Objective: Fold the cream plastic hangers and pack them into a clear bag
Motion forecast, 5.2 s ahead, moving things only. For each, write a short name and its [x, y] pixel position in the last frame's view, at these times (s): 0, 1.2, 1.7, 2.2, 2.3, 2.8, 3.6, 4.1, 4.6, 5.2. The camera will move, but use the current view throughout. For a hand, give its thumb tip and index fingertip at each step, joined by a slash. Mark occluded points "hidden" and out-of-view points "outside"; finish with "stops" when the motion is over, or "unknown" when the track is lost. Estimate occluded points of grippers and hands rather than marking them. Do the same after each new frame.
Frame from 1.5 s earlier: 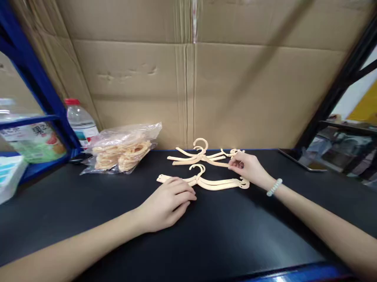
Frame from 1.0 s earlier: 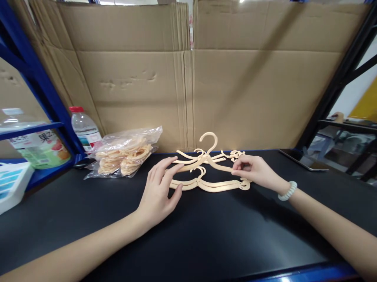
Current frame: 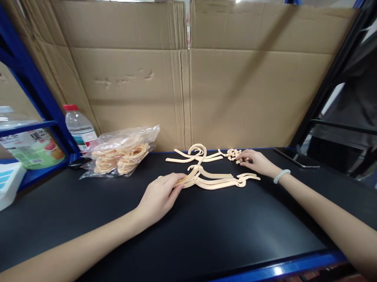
cream plastic hanger: [199, 167] [195, 163] [194, 165] [195, 168] [196, 169] [197, 172] [195, 167] [195, 169] [193, 169] [188, 160]
small cream hanger end piece: hidden [234, 156] [235, 156] [235, 161] [235, 161] [232, 164] [235, 156] [233, 158] [235, 155] [237, 153]
left hand: [181, 185]/[186, 179] [179, 182]/[183, 177] [177, 181]/[180, 179] [178, 181]/[181, 181] [177, 182]/[181, 181] [178, 183]/[182, 182] [176, 181]/[180, 180] [177, 181]/[181, 180] [176, 181]/[182, 179] [176, 178]/[180, 175]
right hand: [240, 163]/[236, 161] [234, 156]/[236, 155] [231, 166]/[226, 153] [230, 169]/[233, 170] [229, 169]/[233, 171] [227, 174]/[233, 174] [230, 166]/[231, 169] [229, 169]/[234, 171] [226, 168]/[232, 170] [229, 163]/[226, 162]

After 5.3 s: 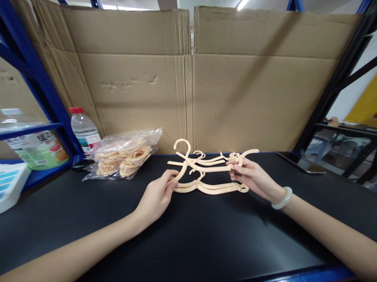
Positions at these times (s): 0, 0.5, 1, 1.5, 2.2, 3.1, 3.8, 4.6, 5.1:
cream plastic hanger: [187, 162] [196, 179] [198, 182] [198, 182] [199, 180] stops
small cream hanger end piece: [243, 157] [248, 163] [246, 186] hidden hidden hidden hidden hidden hidden
left hand: [176, 181]/[180, 176] [171, 184]/[176, 191] [169, 189]/[174, 198] [183, 196]/[192, 190] [180, 191]/[188, 190] [175, 192]/[186, 190] [180, 192]/[184, 179] [172, 187]/[180, 177] [173, 189]/[179, 178]
right hand: [233, 166]/[229, 164] [245, 166]/[242, 166] [246, 188]/[246, 188] [232, 181]/[228, 178] [226, 189]/[219, 180] [223, 185]/[217, 177] stops

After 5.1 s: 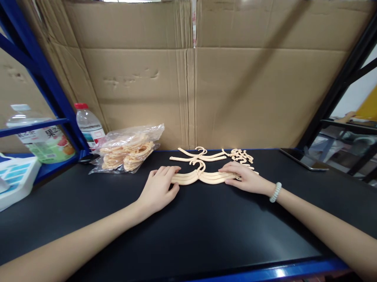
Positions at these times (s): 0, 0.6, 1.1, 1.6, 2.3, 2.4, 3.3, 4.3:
cream plastic hanger: [198, 157] [198, 157] [198, 157] [198, 157] [198, 157] [198, 157] [193, 158] [182, 138]
small cream hanger end piece: hidden hidden hidden hidden [247, 158] [247, 158] [246, 158] [241, 147]
left hand: [175, 183]/[181, 172] [180, 183]/[184, 173] [180, 180]/[183, 174] [179, 176]/[181, 172] [173, 162]/[177, 158] [173, 162]/[177, 158] [169, 163]/[172, 163] [165, 159]/[160, 163]
right hand: [225, 180]/[219, 173] [226, 174]/[220, 170] [236, 161]/[231, 161] [242, 156]/[237, 155] [247, 152]/[242, 152] [252, 153]/[247, 153] [250, 159]/[252, 162] [245, 151]/[250, 153]

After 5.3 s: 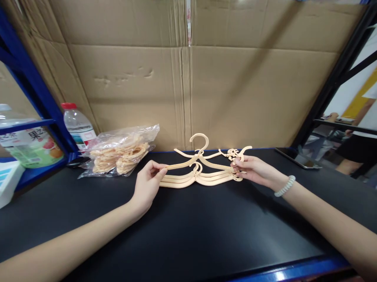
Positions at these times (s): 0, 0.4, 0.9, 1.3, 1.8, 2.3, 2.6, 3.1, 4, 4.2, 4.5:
cream plastic hanger: [197, 158] [199, 159] [200, 159] [201, 158] [198, 159] [197, 173] [195, 175] [196, 172] stops
cream plastic hanger: [195, 178] [195, 178] [195, 178] [195, 178] [195, 178] [195, 178] [198, 185] [198, 180] stops
cream plastic hanger: [195, 181] [195, 181] [195, 181] [195, 181] [195, 181] [195, 181] [200, 189] [199, 184] stops
small cream hanger end piece: [242, 155] [238, 159] [238, 160] [242, 157] [241, 154] [248, 165] [240, 169] stops
left hand: [169, 169]/[164, 170] [169, 169]/[164, 171] [169, 169]/[164, 171] [170, 170]/[166, 172] [179, 178]/[179, 175] [174, 184]/[172, 188] [174, 191]/[172, 198] [172, 183]/[170, 187] [176, 186]/[179, 189] stops
right hand: [235, 164]/[235, 165] [234, 168]/[238, 168] [233, 171]/[238, 170] [233, 172]/[239, 169] [235, 164]/[235, 162] [249, 163]/[246, 161] [247, 176]/[247, 176] [245, 175]/[245, 175] [244, 162]/[243, 164] stops

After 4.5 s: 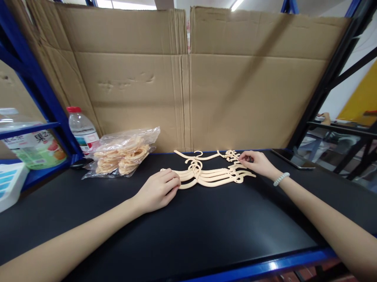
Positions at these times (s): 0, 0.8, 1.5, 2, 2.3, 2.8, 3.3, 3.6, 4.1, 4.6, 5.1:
right hand: [241, 161]/[240, 162] [240, 159]/[239, 160] [239, 156]/[238, 157] [233, 164]/[233, 165] [233, 166]/[232, 168] [228, 174]/[229, 175] [224, 182]/[226, 181] [225, 182]/[226, 180] [227, 174]/[227, 176] [240, 158]/[238, 158] [244, 156]/[241, 157]

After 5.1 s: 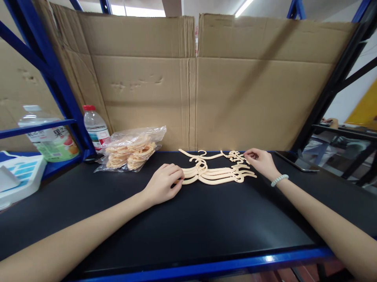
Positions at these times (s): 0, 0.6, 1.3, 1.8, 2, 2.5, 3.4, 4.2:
cream plastic hanger: [201, 157] [201, 157] [204, 155] [199, 144] [200, 159] [197, 161] [197, 165] [199, 169]
small cream hanger end piece: [242, 158] [242, 159] [245, 156] [250, 144] [241, 148] [231, 151] [237, 158] [235, 162]
left hand: [181, 179]/[182, 182] [178, 161]/[182, 159] [191, 155]/[191, 150] [183, 152]/[182, 151] [184, 170]/[184, 169] [183, 178]/[185, 173] stops
right hand: [247, 156]/[244, 157] [247, 161]/[248, 165] [248, 160]/[250, 162] [254, 151]/[256, 149] [242, 157]/[242, 154] [232, 166]/[231, 161] [231, 170]/[233, 171] [229, 170]/[231, 174]

